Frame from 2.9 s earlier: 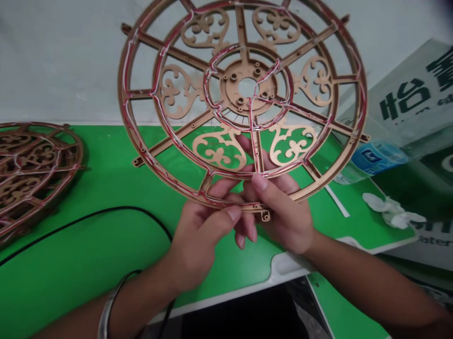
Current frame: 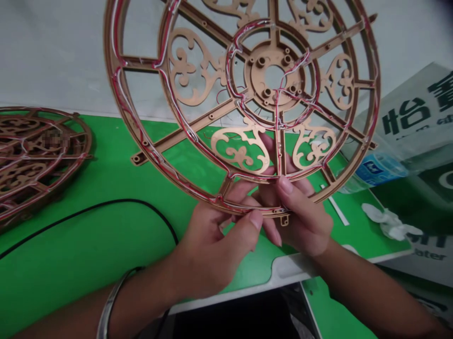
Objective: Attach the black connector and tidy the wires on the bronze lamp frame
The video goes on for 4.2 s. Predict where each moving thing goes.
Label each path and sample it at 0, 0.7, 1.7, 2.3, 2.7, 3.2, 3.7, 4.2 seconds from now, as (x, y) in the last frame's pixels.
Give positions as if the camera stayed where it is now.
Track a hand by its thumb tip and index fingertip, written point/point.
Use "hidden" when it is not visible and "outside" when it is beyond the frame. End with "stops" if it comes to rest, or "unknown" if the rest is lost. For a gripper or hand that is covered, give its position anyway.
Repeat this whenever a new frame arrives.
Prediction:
bronze round lamp frame with red and white wires: (268, 79) (261, 83) (290, 81) (291, 80) (291, 80) (277, 90) (281, 87) (276, 89)
left hand: (271, 213)/(289, 240) (263, 210)/(269, 231) (251, 199)/(253, 189) (250, 200)/(248, 203) (248, 202)/(245, 206) (260, 201)/(260, 204) (260, 202)/(258, 208) (260, 201)/(256, 208)
right hand: (276, 179)/(256, 132) (271, 178)/(245, 140) (265, 177)/(256, 135) (264, 178)/(259, 132) (263, 178)/(254, 134) (270, 171)/(252, 140) (273, 172)/(249, 138) (269, 174)/(246, 144)

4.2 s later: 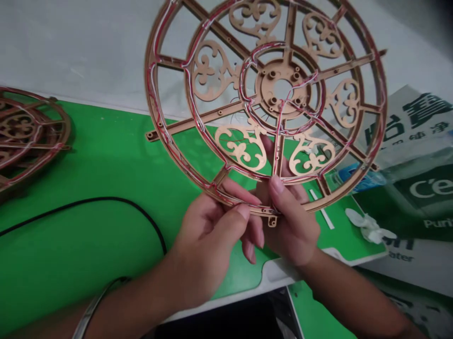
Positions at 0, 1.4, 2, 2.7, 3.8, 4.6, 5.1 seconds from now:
bronze round lamp frame with red and white wires: (279, 91) (281, 90) (281, 90) (264, 104) (278, 104) (256, 120) (292, 94)
left hand: (257, 204)/(252, 211) (258, 203)/(254, 210) (252, 201)/(252, 209) (256, 203)/(254, 207) (249, 196)/(245, 203) (255, 196)/(251, 201) (250, 195)/(249, 202)
right hand: (267, 176)/(243, 145) (270, 177)/(251, 142) (268, 179)/(252, 142) (264, 175)/(241, 148) (266, 175)/(256, 140) (264, 171)/(244, 154) (269, 179)/(261, 146)

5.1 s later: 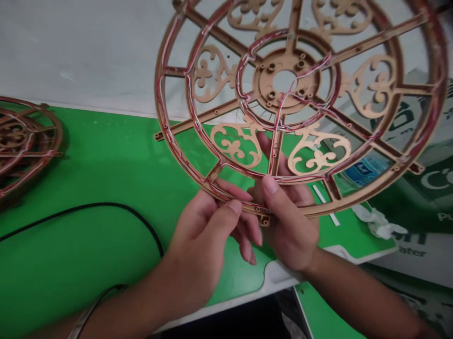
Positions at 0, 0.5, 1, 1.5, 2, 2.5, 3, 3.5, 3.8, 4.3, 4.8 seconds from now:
bronze round lamp frame with red and white wires: (286, 83) (251, 112) (278, 89) (271, 91) (296, 75) (287, 78) (287, 78) (271, 89) (263, 89) (271, 83) (264, 89)
left hand: (246, 196)/(245, 204) (245, 195)/(250, 205) (245, 196)/(245, 203) (255, 201)/(250, 204) (251, 199)/(246, 205) (261, 204)/(251, 213) (254, 203)/(249, 210) (253, 202)/(248, 210) (252, 203)/(251, 209) (256, 203)/(243, 205) (256, 201)/(249, 205)
right hand: (265, 180)/(255, 143) (258, 168)/(241, 158) (263, 174)/(249, 158) (263, 172)/(248, 143) (266, 180)/(241, 148) (265, 175)/(238, 149) (267, 176)/(234, 152) unknown

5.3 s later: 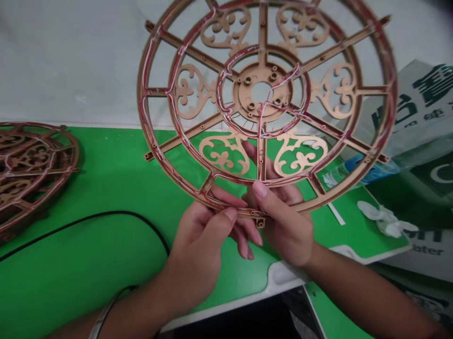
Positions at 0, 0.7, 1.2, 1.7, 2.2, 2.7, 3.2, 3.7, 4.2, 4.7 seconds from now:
bronze round lamp frame with red and white wires: (263, 92) (260, 95) (262, 94) (280, 79) (262, 97) (276, 84) (257, 101) (269, 93) (249, 110) (227, 138)
left hand: (244, 205)/(241, 212) (247, 205)/(248, 213) (248, 205)/(249, 213) (243, 204)/(244, 217) (247, 205)/(248, 211) (247, 207)/(250, 223) (244, 205)/(246, 211) (246, 206)/(243, 213) (248, 202)/(247, 207) (246, 199)/(258, 213)

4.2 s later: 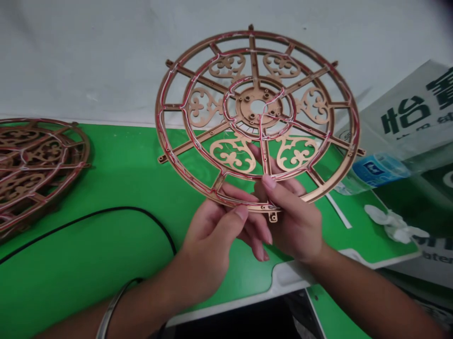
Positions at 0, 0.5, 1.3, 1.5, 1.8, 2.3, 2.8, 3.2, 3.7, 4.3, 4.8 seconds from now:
bronze round lamp frame with red and white wires: (258, 110) (235, 137) (262, 101) (273, 93) (248, 118) (233, 145) (239, 114) (234, 119) (211, 123) (212, 165) (219, 167)
small black connector: hidden hidden hidden hidden hidden hidden hidden hidden hidden (281, 190) (269, 188)
left hand: (255, 201)/(253, 207) (253, 198)/(263, 212) (256, 201)/(258, 212) (255, 203)/(258, 219) (254, 204)/(261, 210) (261, 201)/(281, 217) (257, 207)/(258, 208) (260, 208)/(253, 205) (261, 215)/(234, 173) (265, 211)/(238, 181) (272, 222)/(265, 208)

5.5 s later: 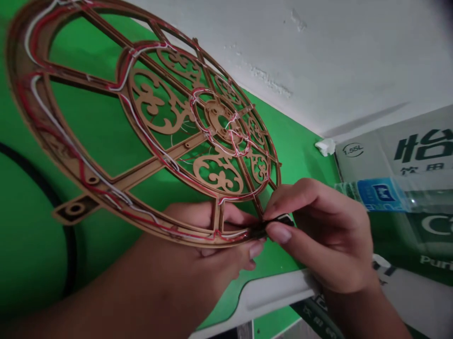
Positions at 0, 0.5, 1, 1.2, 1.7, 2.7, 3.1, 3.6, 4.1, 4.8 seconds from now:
bronze round lamp frame with red and white wires: (205, 122) (205, 122) (207, 119) (207, 120) (206, 119) (206, 122) (203, 121) (207, 111) (203, 109) (203, 109)
small black connector: (273, 226) (265, 227) (295, 193) (302, 207) (289, 209) (280, 224) (273, 229) (265, 228) (273, 214) (267, 213)
left hand: (275, 237)/(270, 238) (268, 238)/(264, 243) (265, 237)/(257, 222) (269, 240)/(262, 221) (273, 237)/(264, 231) (267, 256)/(269, 234) (283, 254)/(284, 223) (248, 240)/(254, 232) (245, 213)/(249, 209) (245, 214)/(252, 212)
right hand: (267, 231)/(273, 233) (249, 242)/(260, 233) (291, 203)/(280, 185) (286, 221)/(270, 178) (281, 228)/(275, 203) (271, 231)/(277, 218) (263, 237)/(271, 231) (253, 245)/(265, 235) (262, 214)/(281, 220) (249, 221)/(261, 220)

